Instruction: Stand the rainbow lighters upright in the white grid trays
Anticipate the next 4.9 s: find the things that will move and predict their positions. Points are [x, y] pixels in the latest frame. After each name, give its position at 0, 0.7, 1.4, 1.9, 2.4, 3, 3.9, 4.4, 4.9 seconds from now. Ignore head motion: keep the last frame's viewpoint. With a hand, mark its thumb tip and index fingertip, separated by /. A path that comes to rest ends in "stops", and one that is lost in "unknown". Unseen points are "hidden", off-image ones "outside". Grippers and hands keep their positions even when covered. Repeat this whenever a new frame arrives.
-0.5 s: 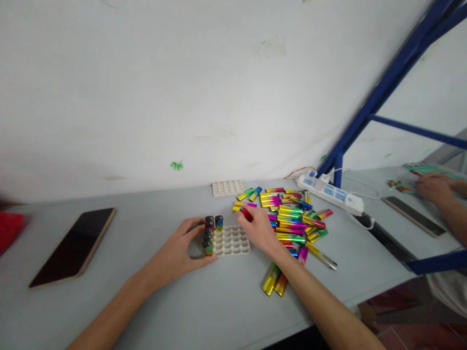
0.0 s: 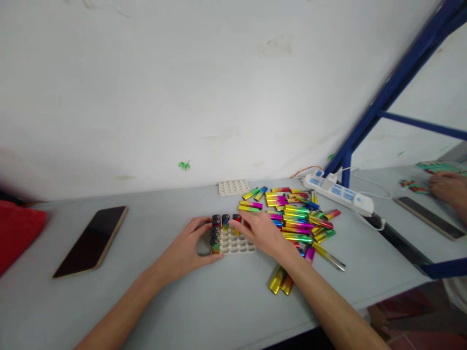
red-gold lighter: [236, 225] [225, 225] [225, 225] [225, 225] [225, 225] [225, 225] [225, 225] [225, 225] hidden
blue-gold lighter: [260, 193] [260, 193] [260, 193] [253, 188] [250, 199] [251, 206] [242, 207] [230, 226] [223, 227]
right hand: [225, 220]/[239, 229] [228, 224]/[238, 228] [255, 199]/[258, 185] [252, 181]/[252, 181] [241, 197]/[241, 195] [237, 205]/[249, 217] [236, 205]/[239, 214] [222, 234]/[232, 234] [267, 193]/[261, 190]

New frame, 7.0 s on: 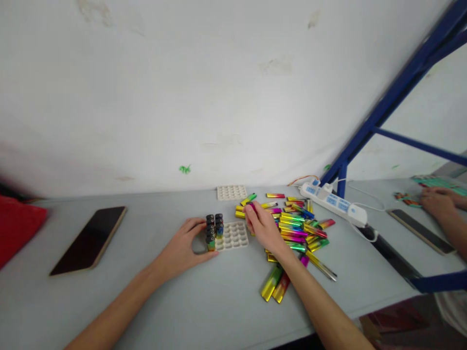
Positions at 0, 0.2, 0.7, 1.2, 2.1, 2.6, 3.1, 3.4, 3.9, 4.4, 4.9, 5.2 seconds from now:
magenta-gold lighter: [251, 211] [236, 231] [225, 236] [222, 236] [222, 230] [222, 230] [222, 230] [222, 230] [222, 230] hidden hidden hidden
green-gold lighter: [249, 199] [249, 199] [249, 199] [249, 199] [257, 191] [249, 208] [246, 211] [244, 212] [234, 227] [227, 239] [222, 236] [222, 236]
white grid tray: [228, 236] [227, 238] [226, 241] [227, 240] [229, 236] [229, 230] [231, 228] [231, 228] [231, 232] [232, 224] [232, 227] [231, 234]
left hand: [215, 248]/[211, 230] [215, 250]/[211, 230] [216, 252]/[213, 230] [214, 251]/[211, 229] [216, 250]/[211, 229] [217, 240]/[215, 222] [219, 240]/[216, 220] [221, 239]/[216, 221] [222, 242]/[216, 223] [221, 240]/[216, 221] [221, 239]/[215, 220] [217, 245]/[216, 224]
right hand: [244, 205]/[245, 219] [228, 224]/[238, 236] [217, 241]/[225, 239] [216, 244]/[221, 238] [255, 193]/[256, 195] [245, 194]/[242, 203] unknown

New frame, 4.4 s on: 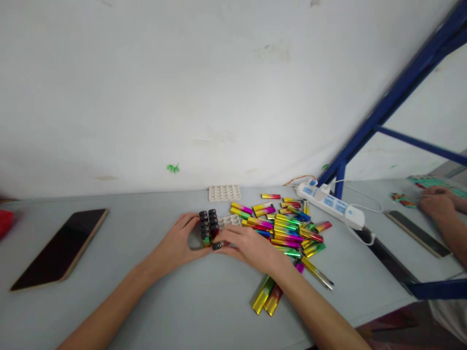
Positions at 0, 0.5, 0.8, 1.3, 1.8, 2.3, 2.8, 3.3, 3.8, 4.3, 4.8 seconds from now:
magenta-gold lighter: [242, 208] [242, 208] [242, 208] [244, 199] [244, 212] [246, 213] [236, 214] [225, 222] stops
white grid tray: [224, 227] [224, 230] [223, 238] stops
right hand: [210, 250]/[209, 246] [231, 224]/[234, 227] [247, 208]/[244, 205] [248, 204]/[244, 202] [243, 196]/[242, 206] [232, 204]/[243, 221] [229, 209]/[233, 222] [222, 222]/[225, 226] [248, 218]/[246, 215] [248, 212]/[245, 210] [250, 197]/[246, 198]

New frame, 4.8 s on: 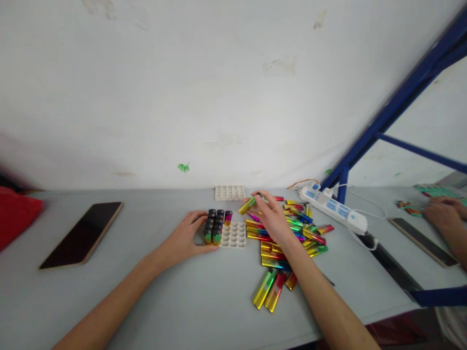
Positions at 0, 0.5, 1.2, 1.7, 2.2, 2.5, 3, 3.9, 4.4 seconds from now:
green-gold lighter: [248, 204] [248, 212] [241, 210] [232, 221] [226, 220] stops
magenta-gold lighter: [266, 206] [266, 206] [266, 206] [266, 206] [250, 210] [248, 212] [252, 203] [253, 213] [241, 218]
right hand: [254, 196]/[250, 197] [243, 198]/[243, 212] [234, 209]/[239, 221] [225, 224]/[230, 228] [246, 213]/[246, 214] [245, 214]/[246, 213] [247, 200]/[249, 205] [241, 207]/[249, 223] [231, 217]/[240, 227]

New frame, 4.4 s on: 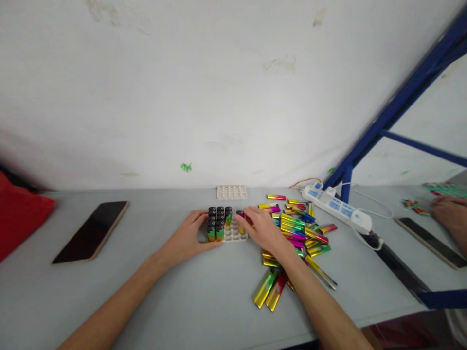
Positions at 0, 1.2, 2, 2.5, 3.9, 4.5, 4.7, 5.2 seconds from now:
magenta-gold lighter: [242, 217] [230, 222] [229, 222] [228, 222] [228, 222] [228, 222] hidden hidden
red-gold lighter: [276, 197] [276, 197] [276, 197] [276, 196] [253, 213] [239, 218] [232, 226] [229, 227]
right hand: [233, 215]/[242, 225] [227, 228]/[230, 229] [226, 228]/[230, 228] [278, 195]/[272, 194] [239, 205]/[251, 221] [232, 217]/[237, 226] [226, 224]/[234, 232] [223, 231]/[227, 230]

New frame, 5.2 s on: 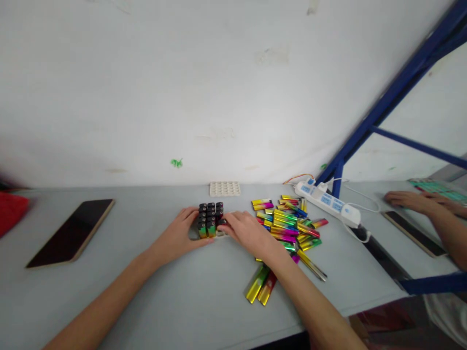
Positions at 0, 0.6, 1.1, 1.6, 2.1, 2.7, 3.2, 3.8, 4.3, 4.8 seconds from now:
silver-gold lighter: [261, 201] [261, 202] [260, 195] [248, 205] [239, 216] [232, 216] [225, 229] stops
blue-gold lighter: hidden hidden hidden hidden hidden hidden hidden hidden [290, 206] [281, 196]
right hand: [216, 228]/[220, 227] [255, 202]/[251, 201] [262, 196]/[261, 198] [249, 190]/[247, 197] [234, 197]/[240, 222] [223, 215]/[227, 222] [217, 235]/[219, 231] [274, 189]/[275, 194] [283, 206]/[279, 203] [274, 183]/[273, 186]

